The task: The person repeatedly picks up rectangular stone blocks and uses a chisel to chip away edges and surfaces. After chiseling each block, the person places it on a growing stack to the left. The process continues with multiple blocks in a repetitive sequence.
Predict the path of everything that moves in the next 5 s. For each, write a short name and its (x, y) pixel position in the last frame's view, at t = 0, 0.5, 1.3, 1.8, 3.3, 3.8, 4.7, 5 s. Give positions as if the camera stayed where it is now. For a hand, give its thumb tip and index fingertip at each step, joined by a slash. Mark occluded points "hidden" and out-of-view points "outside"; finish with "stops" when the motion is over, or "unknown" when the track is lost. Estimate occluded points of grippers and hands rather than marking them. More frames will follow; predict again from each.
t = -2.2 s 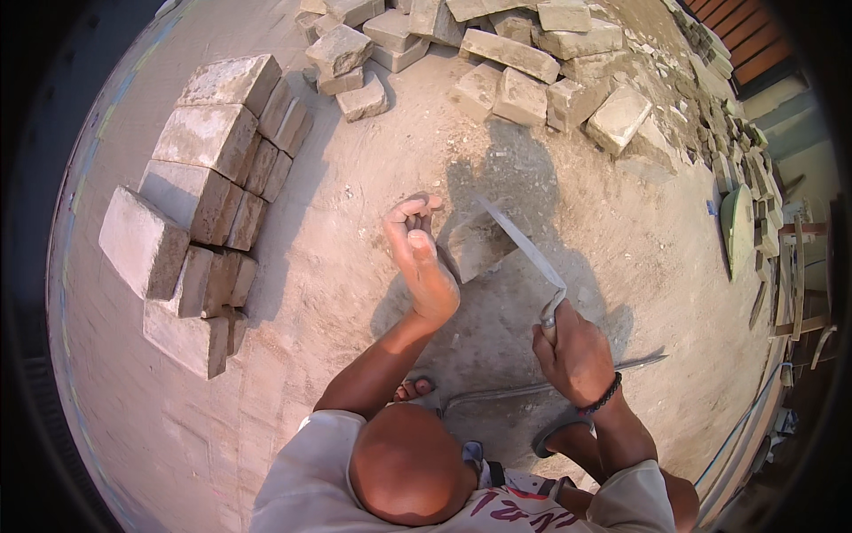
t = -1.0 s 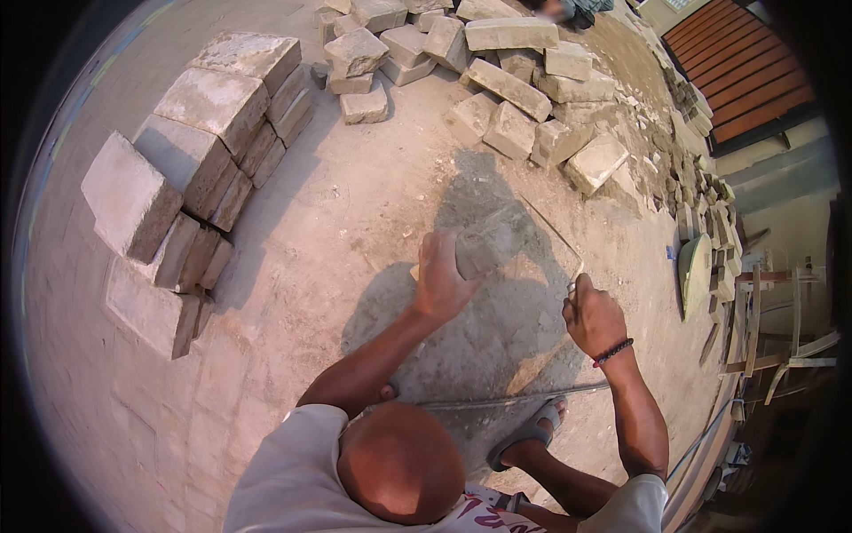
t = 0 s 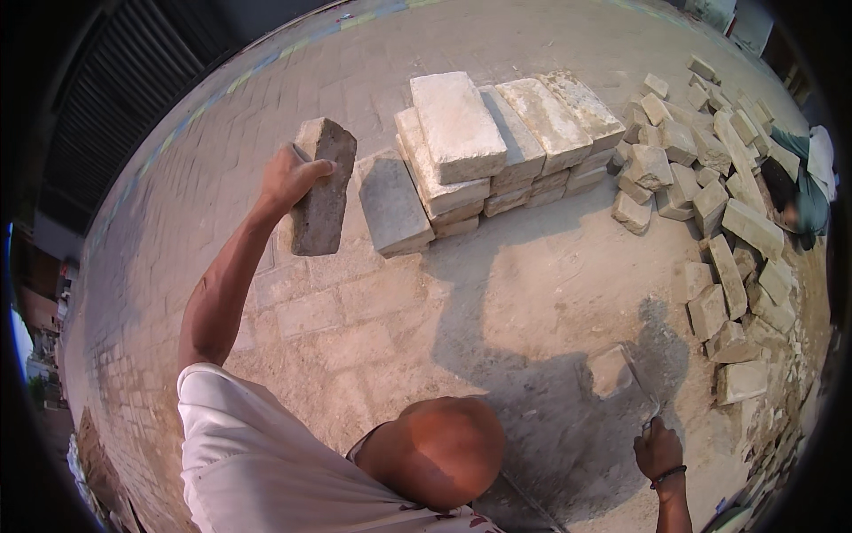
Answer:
metal trowel with wooden handle: (640, 380) (608, 404) (597, 389) (596, 396) outside outside (698, 408) (637, 406)
rectangular gray stone block: (321, 187) (376, 172) (374, 177) (381, 197) (388, 188) stops
rectangular stone block with tan mortar patches: (741, 381) (741, 381) (741, 381) (741, 381) (744, 382) (732, 393) (662, 391) (655, 388)
left hand: (332, 169)/(306, 162) (380, 164)/(354, 141) (389, 238)/(354, 194) (400, 250)/(345, 213) (728, 371)/(710, 368) (729, 370)/(723, 362) (607, 380)/(629, 330) (598, 387)/(615, 335)
right hand: (640, 443)/(653, 430) (611, 461)/(624, 452) (597, 450)/(614, 440) (598, 460)/(612, 446) outside outside (648, 479)/(664, 470) (597, 452)/(611, 450)

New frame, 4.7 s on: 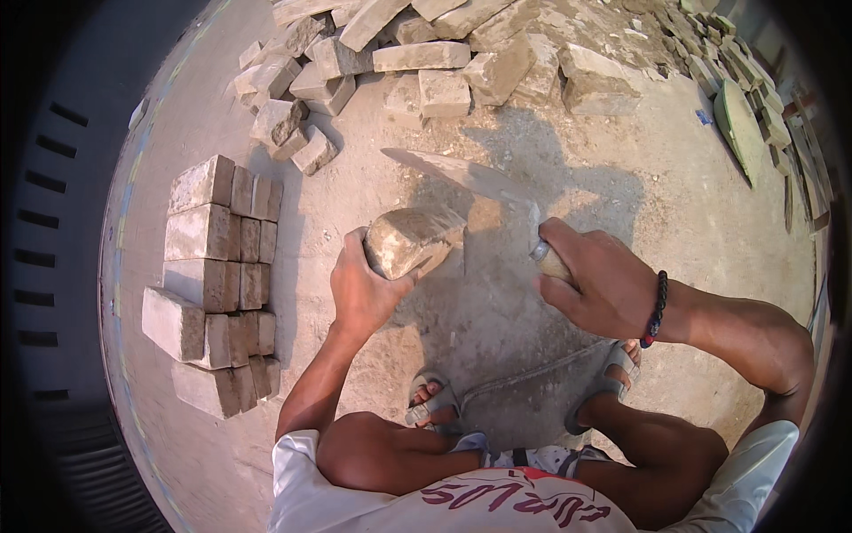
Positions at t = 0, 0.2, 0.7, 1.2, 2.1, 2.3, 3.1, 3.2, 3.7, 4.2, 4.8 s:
metal trowel with wooden handle: (479, 180) (478, 235) (461, 199) (434, 240) (381, 262) (415, 247) (496, 188) (472, 205) (442, 243) (426, 290) (448, 281)
rectangular stone block with tan mortar patches: (414, 241) (405, 254) (387, 261) (384, 273) (381, 280) (388, 268) (388, 289) (389, 301) (392, 303) (406, 286) (412, 282)
left hand: (415, 274)/(371, 233) (419, 285)/(371, 249) (416, 299)/(368, 268) (417, 304)/(368, 273) (416, 291)/(366, 263) (415, 289)/(362, 259) (399, 340)/(352, 321) (393, 345)/(350, 323) (386, 354)/(350, 326) (408, 335)/(379, 295) (415, 317)/(383, 278)
right hand: (542, 283)/(551, 250) (506, 304)/(517, 283) (492, 277)/(505, 259) (476, 298)/(485, 278) (454, 332)/(469, 305) (475, 310)/(490, 288) (516, 267)/(525, 252) (498, 284)/(507, 267) (472, 318)/(483, 304) (462, 347)/(471, 332) (479, 336)/(489, 319)

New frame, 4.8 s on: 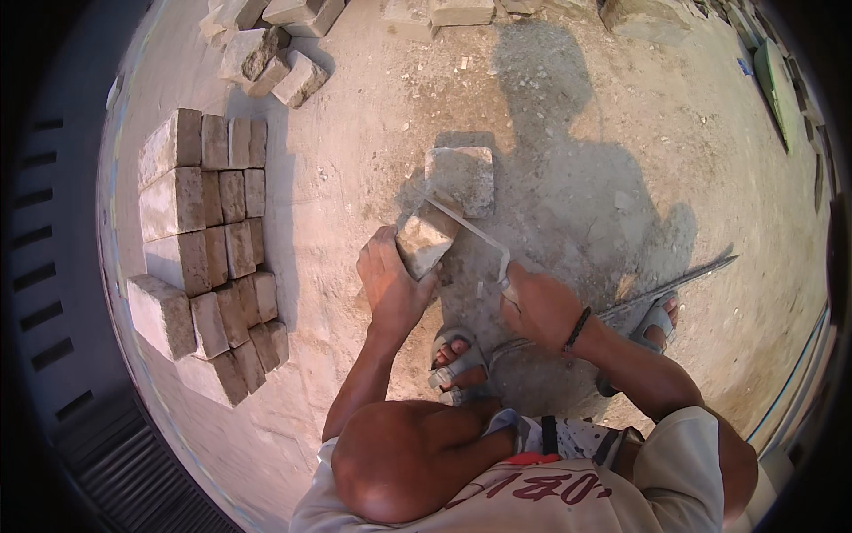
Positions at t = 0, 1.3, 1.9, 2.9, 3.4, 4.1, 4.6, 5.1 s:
metal trowel with wooden handle: (470, 227) (461, 131) (439, 151) (433, 152) (452, 185) (505, 145) (394, 136) (519, 63)
rectangular stone block with tan mortar patches: (427, 237) (401, 199) (378, 233) (377, 239) (375, 233) (376, 169) (352, 174) (356, 174)
left hand: (431, 270)/(389, 228) (400, 234)/(316, 203) (388, 271)/(314, 240) (387, 278)/(315, 250) (379, 283)/(318, 249) (370, 194)/(320, 162) (314, 171)/(295, 155) (321, 168)/(305, 153)
right hand: (511, 295)/(521, 272) (519, 263)/(534, 231) (499, 285)/(508, 253) (489, 254)/(503, 232) (499, 251)/(510, 229) (512, 255)/(525, 236) (427, 238)/(439, 213) (449, 228)/(456, 210)

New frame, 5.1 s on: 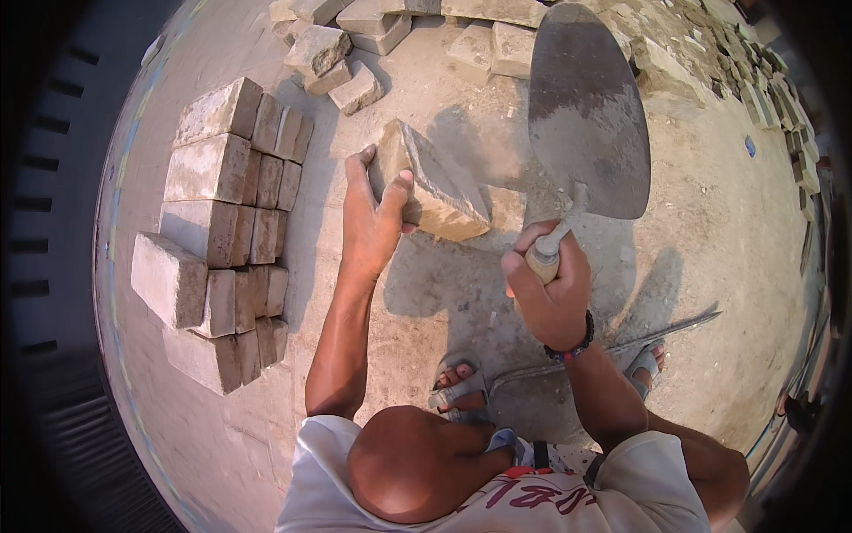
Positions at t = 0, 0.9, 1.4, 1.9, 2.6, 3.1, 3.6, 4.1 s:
metal trowel with wooden handle: (588, 127) (526, 181) (519, 197) (534, 201) (502, 215) (546, 188) (689, 193) (546, 208)
rectangular stone block with tan mortar patches: (429, 184) (444, 184) (453, 184) (445, 201) (448, 256) (469, 217) (473, 181) (481, 183)
left hand: (406, 168)/(379, 153) (442, 179)/(393, 141) (443, 173)/(387, 136) (384, 144)/(413, 146) (391, 224)/(435, 228) (446, 255)/(449, 208) (458, 205)/(434, 197) (466, 202)/(444, 195)
right hand: (505, 249)/(509, 236) (507, 259)/(514, 261) (502, 278)/(505, 272) (498, 272)/(500, 254) (475, 303)/(473, 265) (506, 276)/(508, 248) (589, 269)/(592, 249) (517, 289)/(521, 283)

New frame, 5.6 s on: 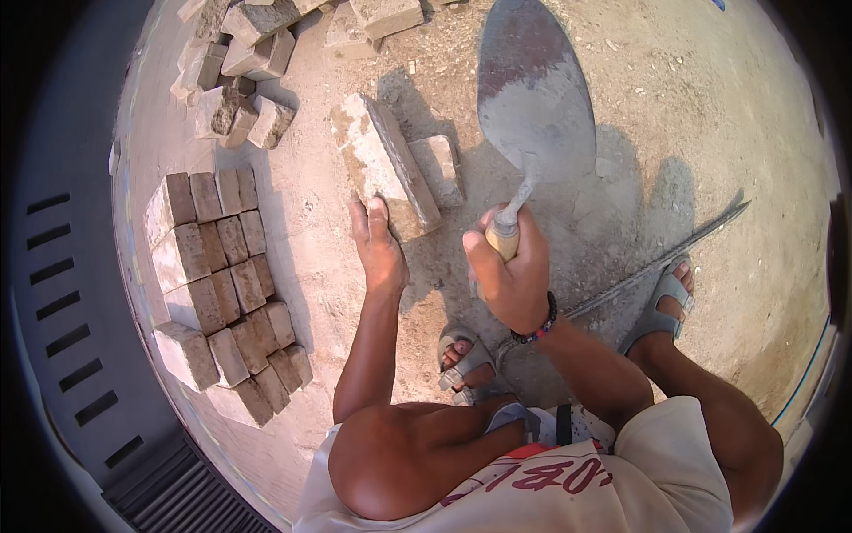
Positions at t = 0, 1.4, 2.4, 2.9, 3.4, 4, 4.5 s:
metal trowel with wooden handle: (535, 104) (440, 114) (556, 52) (455, 107) (432, 155) (429, 147) (435, 80)
left hand: (369, 197)/(355, 189) (375, 195)/(363, 193) (368, 165)/(356, 163) (366, 161)/(356, 158) (368, 164)/(354, 164) (360, 170)/(340, 174) (362, 168)/(353, 170)
right hand: (461, 242)/(470, 232) (466, 201)/(475, 186) (465, 181)/(473, 178) (468, 212)/(478, 198) (456, 245)/(469, 225) (456, 220)/(473, 206) (444, 171)/(459, 174)

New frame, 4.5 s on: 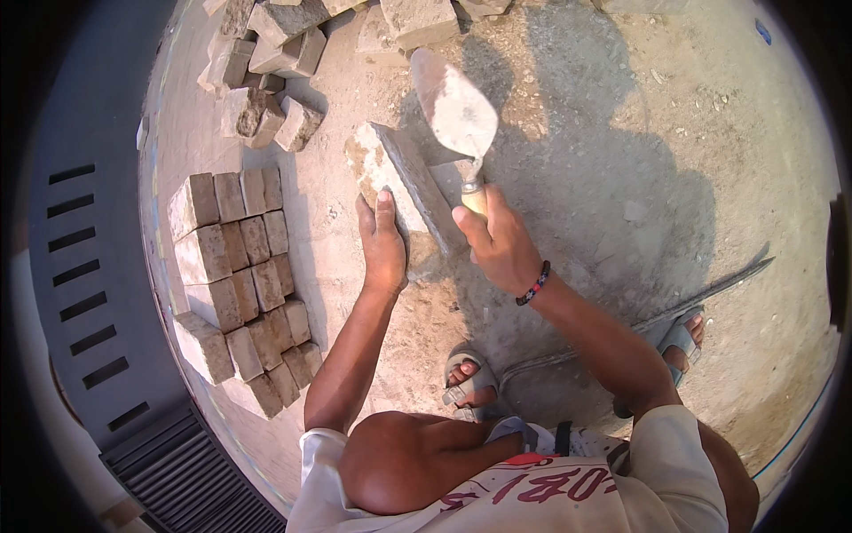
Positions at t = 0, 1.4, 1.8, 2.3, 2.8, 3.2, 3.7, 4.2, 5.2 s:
metal trowel with wooden handle: (458, 109) (406, 168) (390, 122) (369, 182) (316, 222) (285, 140) (298, 154) (309, 174) (379, 207)
rectangular stone block with tan mortar patches: (405, 199) (375, 227) (367, 237) (358, 242) (356, 249) (358, 247) stops
left hand: (380, 194)/(373, 190) (389, 279)/(308, 217) (388, 285)/(309, 236) (389, 284)/(310, 241) (391, 282)/(317, 244) (387, 287)/(313, 248) (391, 282)/(317, 244) stops
right hand: (460, 210)/(477, 208) (469, 258)/(478, 229) (441, 257)/(463, 228) (427, 270)/(448, 239) (380, 303)/(400, 261) (376, 304)/(400, 256) (381, 283)/(407, 238) (389, 296)/(413, 248) (440, 296)/(457, 276)

